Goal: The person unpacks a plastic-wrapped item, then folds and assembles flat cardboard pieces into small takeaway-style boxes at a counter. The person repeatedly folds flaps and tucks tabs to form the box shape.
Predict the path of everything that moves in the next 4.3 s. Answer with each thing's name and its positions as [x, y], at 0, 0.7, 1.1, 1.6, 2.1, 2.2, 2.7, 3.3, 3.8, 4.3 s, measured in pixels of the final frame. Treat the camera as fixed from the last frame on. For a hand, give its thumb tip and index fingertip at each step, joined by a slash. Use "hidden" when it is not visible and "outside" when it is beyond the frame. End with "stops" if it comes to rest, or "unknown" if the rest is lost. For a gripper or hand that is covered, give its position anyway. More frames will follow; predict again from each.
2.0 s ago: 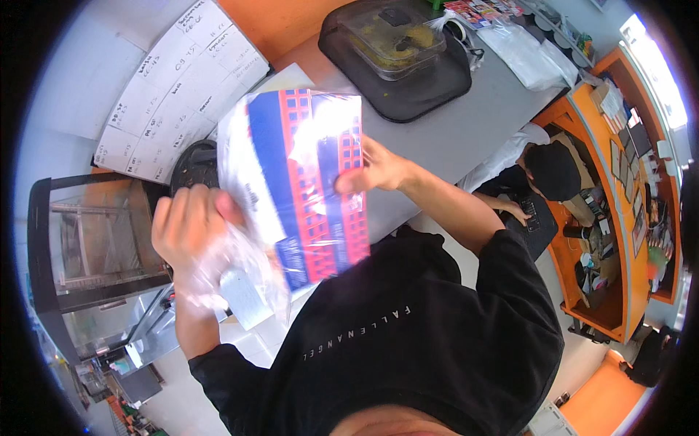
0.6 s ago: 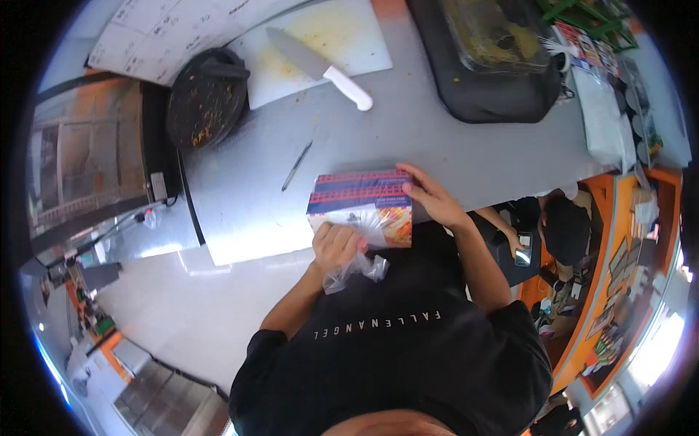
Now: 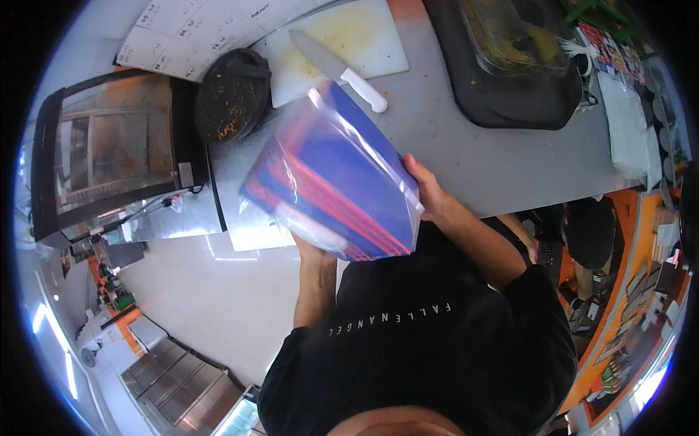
printed takeaway food box: [333, 180] [351, 170] [369, 173] stops
clear plastic bag: [328, 185] [333, 173] [359, 180] [360, 185] [359, 179] [359, 182] [343, 178] [350, 169] [340, 189] [340, 186]
thin white cable tie: hidden hidden hidden [614, 74] [447, 131] [431, 130] stops
left hand: [289, 200]/[307, 182] [322, 183]/[327, 190] [359, 178]/[356, 173] [370, 173]/[359, 177] [350, 184]/[329, 168] [358, 190]/[346, 181] [291, 121]/[300, 112] [303, 193]/[287, 191] [312, 210]/[308, 210] [346, 205]/[319, 188]
right hand: [403, 157]/[363, 164] [495, 118]/[496, 113] [587, 51]/[589, 47] [619, 73]/[620, 73] [461, 127]/[466, 117] [440, 135]/[449, 119] [389, 241]/[390, 237] [555, 125]/[561, 114] [593, 69]/[591, 80] [598, 74]/[598, 61]

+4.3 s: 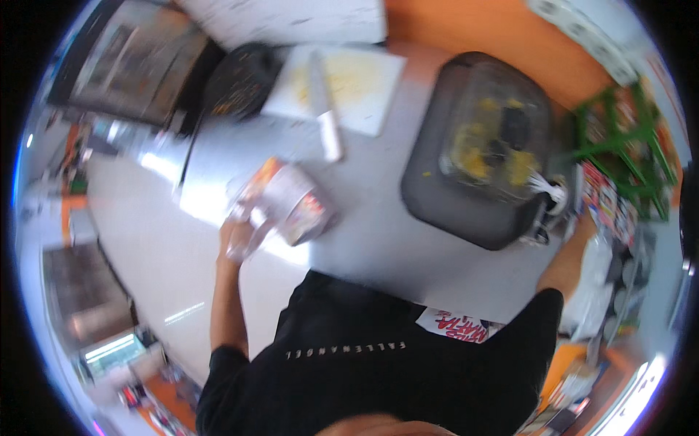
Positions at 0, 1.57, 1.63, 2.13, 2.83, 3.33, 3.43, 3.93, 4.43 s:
printed takeaway food box: [287, 203] [287, 203] [287, 203] [287, 203] [287, 203] [287, 203] [287, 203] [287, 203] [288, 218]
clear plastic bag: [268, 209] [216, 211] [213, 211] [209, 207] [210, 207] [282, 214] [289, 218] [284, 196] [286, 195]
left hand: [267, 226]/[253, 202] [207, 180]/[216, 192] [207, 182]/[216, 194] [209, 192]/[211, 197] [207, 184]/[213, 191] [265, 203]/[262, 153] [288, 193]/[293, 164] [282, 184]/[286, 177] [280, 213]/[292, 176]
right hand: [578, 207]/[586, 196] [285, 240]/[288, 224] [294, 244]/[296, 226] [269, 232]/[281, 225] [283, 233]/[294, 231] [326, 277]/[334, 256] [312, 276]/[312, 240] [304, 219]/[300, 200] [303, 200]/[297, 184]

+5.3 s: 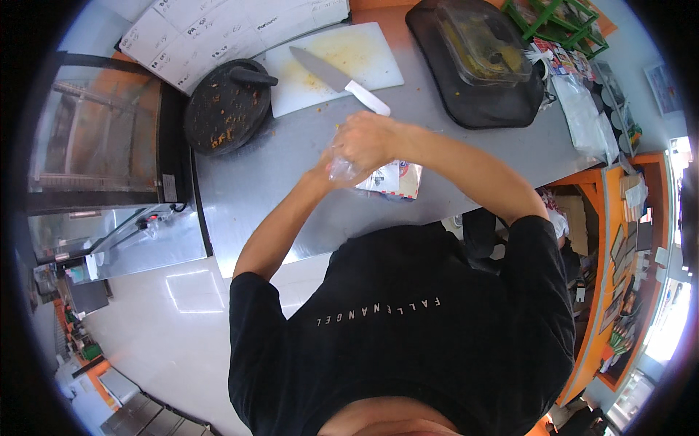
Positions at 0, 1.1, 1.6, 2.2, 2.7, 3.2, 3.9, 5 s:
printed takeaway food box: [388, 177] [379, 211] [364, 163] [375, 183] stops
clear plastic bag: [366, 170] [325, 204] [337, 164] [366, 192] [364, 186] [366, 180] [367, 193] [375, 197]
thin white cable tie: hidden hidden hidden [421, 128] [436, 136] [390, 197] [365, 173] [372, 182]
left hand: [378, 163]/[378, 148] [266, 144]/[289, 125] [323, 153]/[329, 139] [375, 191]/[377, 178] [377, 184]/[372, 181] [362, 183]/[370, 178] [352, 187]/[363, 177] [363, 190]/[363, 182]
right hand: [350, 171]/[348, 156] [458, 164]/[382, 132] [386, 207]/[398, 154] [439, 136]/[438, 130] [448, 151]/[446, 144] [411, 205]/[411, 201] [370, 179]/[370, 164] [378, 185]/[383, 179]

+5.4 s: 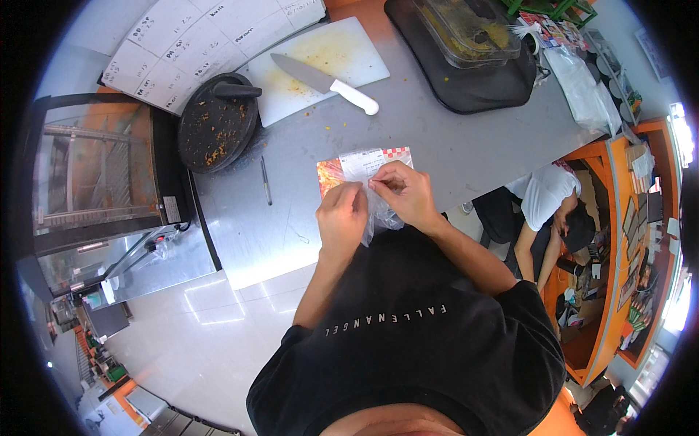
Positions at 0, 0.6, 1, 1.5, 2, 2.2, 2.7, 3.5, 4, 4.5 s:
clear plastic bag: [371, 196] [372, 198] [372, 197] [372, 198] [373, 199] [373, 198] [374, 198] [380, 196] [371, 191] [358, 187]
left hand: [359, 190]/[359, 183] [359, 189]/[359, 184] [360, 189]/[360, 184] [361, 189]/[362, 183] [366, 187]/[366, 181] [365, 187]/[366, 180] [369, 188]/[369, 182] [370, 187]/[364, 187] [360, 183]/[354, 186] [338, 191]/[335, 182]
right hand: [373, 184]/[378, 176] [374, 183]/[379, 177] [373, 185]/[378, 178] [370, 187]/[376, 178] [376, 189]/[373, 181] [377, 187]/[374, 179] [382, 177]/[380, 167] [387, 176]/[378, 172] [386, 162]/[377, 156] [376, 183]/[377, 155]

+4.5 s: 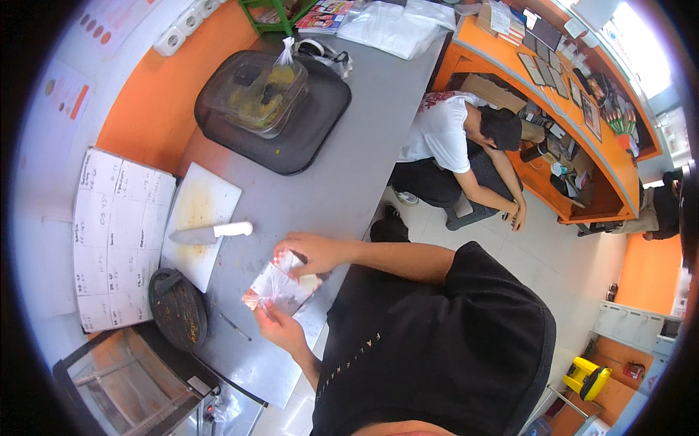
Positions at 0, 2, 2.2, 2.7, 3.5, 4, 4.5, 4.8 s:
right hand: [291, 278]/[278, 256] [485, 315]/[486, 317] [491, 305]/[490, 307] [539, 294]/[537, 293] [623, 212]/[610, 215] [617, 205]/[609, 206] stops

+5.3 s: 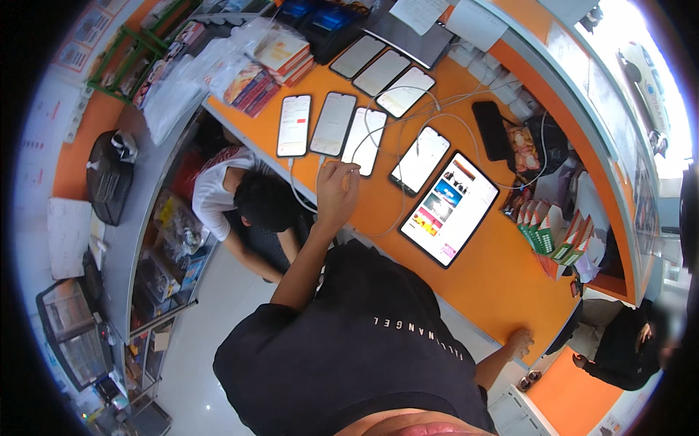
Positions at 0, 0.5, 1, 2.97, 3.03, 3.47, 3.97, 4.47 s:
left hand: [353, 171]/[353, 166] [360, 185]/[359, 178] [435, 300]/[436, 297] unknown
right hand: [526, 329]/[526, 339] [534, 330]/[530, 342] [530, 329]/[528, 340] [524, 323]/[526, 334] [525, 323]/[527, 334] [526, 326]/[527, 337] [528, 327]/[528, 338] [526, 305]/[533, 308]

